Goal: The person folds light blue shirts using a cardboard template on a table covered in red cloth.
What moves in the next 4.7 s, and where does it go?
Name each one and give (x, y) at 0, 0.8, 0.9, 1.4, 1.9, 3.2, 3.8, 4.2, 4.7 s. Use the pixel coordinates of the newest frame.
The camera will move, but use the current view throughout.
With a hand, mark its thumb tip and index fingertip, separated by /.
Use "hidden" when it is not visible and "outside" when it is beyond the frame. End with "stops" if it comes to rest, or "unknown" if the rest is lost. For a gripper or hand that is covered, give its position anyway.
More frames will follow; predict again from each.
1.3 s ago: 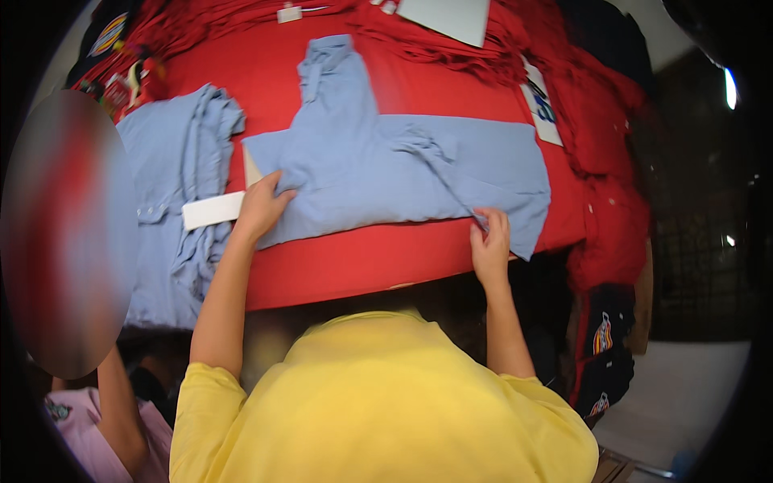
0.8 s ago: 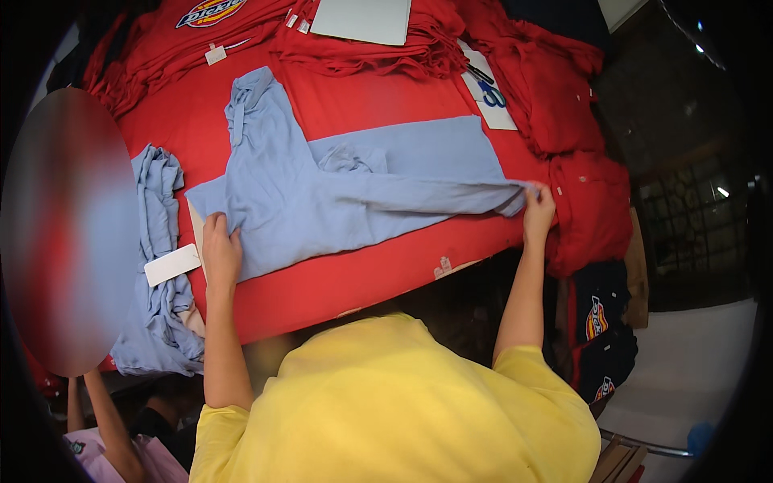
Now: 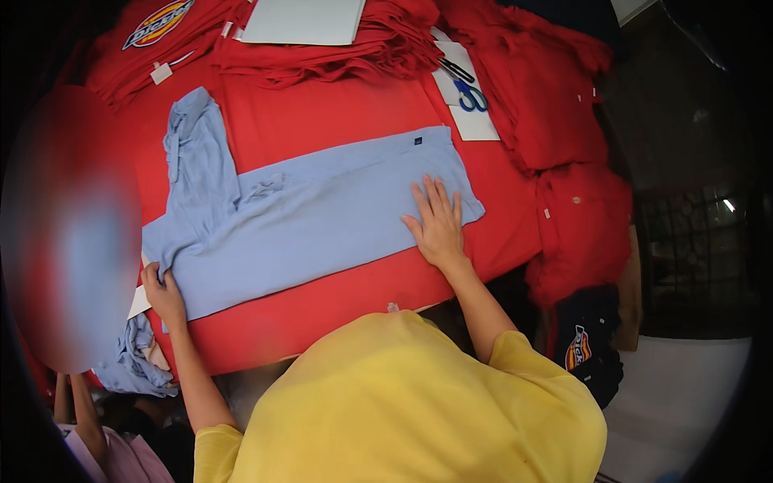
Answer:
light blue long-sleeved shirt: (308, 223) (259, 226) (254, 228) (236, 246) (265, 229) (268, 225) (246, 240) (249, 236) (253, 235)
left hand: (162, 271)/(155, 263) (172, 275)/(165, 262) (174, 274)/(167, 261) (173, 273)/(165, 260) (171, 279)/(175, 278) (331, 225)/(307, 196) (284, 248)/(273, 221) (306, 223)/(290, 196) (314, 235)/(283, 205)
right hand: (410, 208)/(419, 179) (210, 120)/(183, 113) (201, 117)/(174, 112) (207, 125)/(182, 120) (366, 228)/(337, 229) (419, 169)/(414, 142) (380, 171)/(374, 165) (359, 182)/(358, 170) (355, 169)/(362, 162)

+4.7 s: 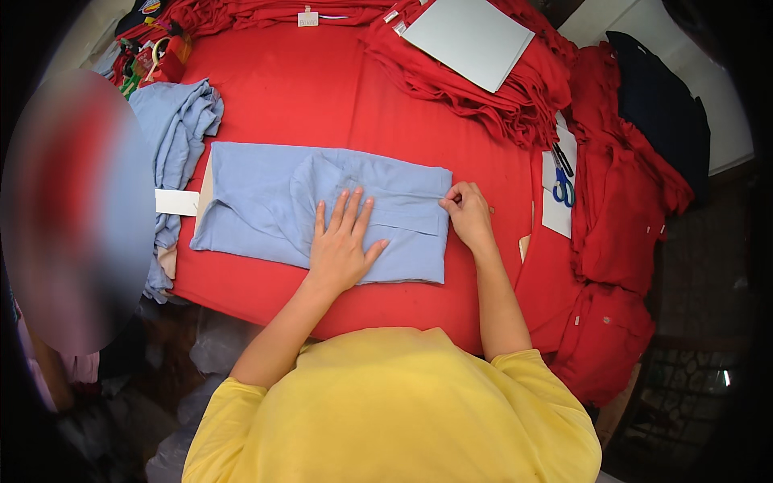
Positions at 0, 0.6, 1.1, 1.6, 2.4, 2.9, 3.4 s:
light blue long-sleeved shirt: (324, 211) (312, 206) (317, 201) (272, 199) (295, 221) (320, 186) (333, 186)
left hand: (381, 241)/(368, 200) (389, 243)/(372, 199) (400, 216)/(390, 186) (299, 188)/(286, 175) (249, 238)/(238, 240) (288, 250)/(272, 240) (305, 257)/(295, 251)
right hand: (442, 203)/(451, 199) (442, 240)/(448, 238) (448, 230)/(448, 217) (382, 197)/(381, 148) (307, 209)/(305, 166) (298, 240)/(284, 210) (407, 231)/(410, 223)

